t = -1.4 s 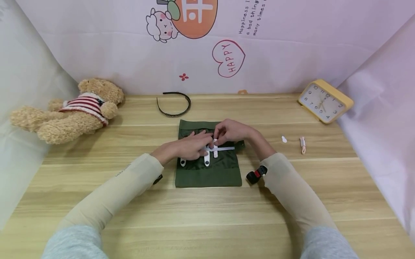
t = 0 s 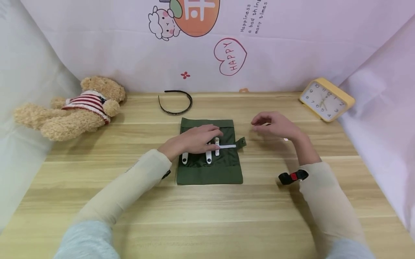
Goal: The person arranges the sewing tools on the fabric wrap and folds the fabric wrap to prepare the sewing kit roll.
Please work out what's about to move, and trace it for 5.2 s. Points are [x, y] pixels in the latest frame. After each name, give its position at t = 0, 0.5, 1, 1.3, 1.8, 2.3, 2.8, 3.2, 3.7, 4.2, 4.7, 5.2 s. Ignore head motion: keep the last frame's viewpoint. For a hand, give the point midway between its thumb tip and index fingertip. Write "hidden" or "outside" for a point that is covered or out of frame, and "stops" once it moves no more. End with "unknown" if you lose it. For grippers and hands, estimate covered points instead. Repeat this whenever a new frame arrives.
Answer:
small white needle threader: [286, 139] [286, 139] [285, 139] [283, 136] [274, 130] [262, 126] [250, 126] [239, 125] [227, 137] [224, 141] [224, 143] [225, 145]
left hand: [225, 142] [230, 144] [228, 149] stops
right hand: [256, 126] [281, 128] [285, 132] [285, 133] [276, 128] [265, 123] [253, 123] [243, 123] [232, 134] [229, 137] [229, 140] [233, 141]

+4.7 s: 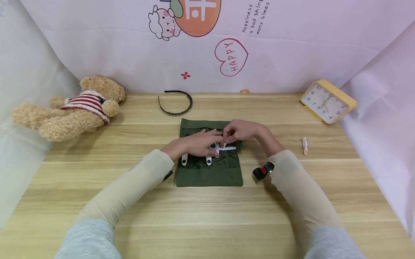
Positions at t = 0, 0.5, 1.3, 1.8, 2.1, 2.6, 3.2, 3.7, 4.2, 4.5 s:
folded pink measuring tape: [305, 146] [305, 146] [305, 146] [305, 146] [305, 146] [305, 146] [305, 146] [306, 147] [303, 144] [298, 140]
left hand: [225, 152] [225, 152] [223, 153] [226, 147] [230, 145] [231, 146] [229, 150] stops
right hand: [229, 142] [234, 143] [226, 147] [229, 137] [245, 129] [277, 127] [300, 131] [306, 139] [303, 140] [298, 135]

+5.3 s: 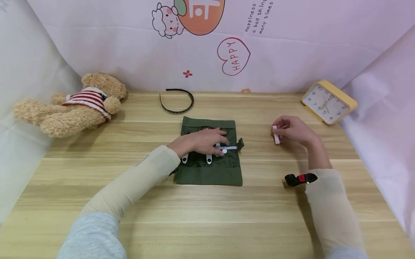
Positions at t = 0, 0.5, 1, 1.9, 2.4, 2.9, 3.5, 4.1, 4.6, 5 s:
folded pink measuring tape: [276, 135] [263, 125] [248, 119] [231, 137] [232, 137] [232, 136] [232, 141] [232, 147] stops
right hand: [277, 129] [266, 118] [253, 113] [235, 130] [235, 131] [236, 132] [235, 134] [234, 141] [234, 130] [222, 136]

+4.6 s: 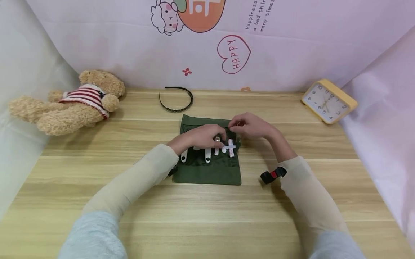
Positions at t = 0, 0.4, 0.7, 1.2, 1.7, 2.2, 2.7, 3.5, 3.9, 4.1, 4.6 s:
green fabric tool wrap: [208, 150] [208, 150] [208, 150] [209, 151] [211, 146] [212, 139] [211, 132] stops
slim cream sewing tool with metal tip: [217, 146] [217, 146] [217, 146] [217, 146] [217, 140] [217, 129] [216, 122] [213, 121] stops
small white needle threader: [224, 150] [224, 150] [224, 148] [224, 144] [224, 141] [225, 128] [221, 119] [216, 117] stops
folded pink measuring tape: [231, 148] [231, 148] [231, 148] [231, 148] [230, 138] [229, 124] [223, 115] [214, 111] stops
left hand: [229, 143] [211, 129] [205, 129] [203, 129] [198, 128] [193, 128] [187, 132] [189, 142] [192, 145] [193, 145] [193, 153]
right hand: [233, 129] [222, 135] [210, 162] [217, 176] [224, 169] [238, 151] [246, 133] [240, 122] [238, 125] [237, 130] [240, 155]

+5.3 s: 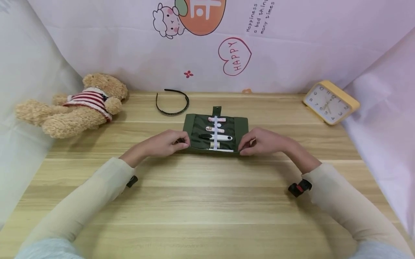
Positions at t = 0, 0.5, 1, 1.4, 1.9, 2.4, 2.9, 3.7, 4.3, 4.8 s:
green fabric tool wrap: [216, 135] [216, 137] [216, 137] [216, 137] [216, 137] [216, 138] [216, 138] [218, 146] stops
left hand: [192, 147] [191, 138] [193, 137] [199, 136] [211, 145] [215, 147] [217, 147] [216, 143] stops
right hand: [244, 154] [244, 139] [241, 140] [241, 142] [236, 140] [223, 148] [223, 148] [226, 139] [226, 136] [228, 143]

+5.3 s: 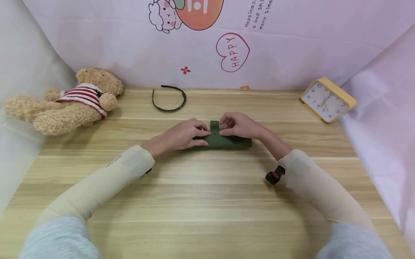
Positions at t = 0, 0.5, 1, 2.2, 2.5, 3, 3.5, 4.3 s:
right hand: [224, 129] [220, 123] [220, 123] [220, 129] [219, 129] [221, 132] [220, 136] [220, 136]

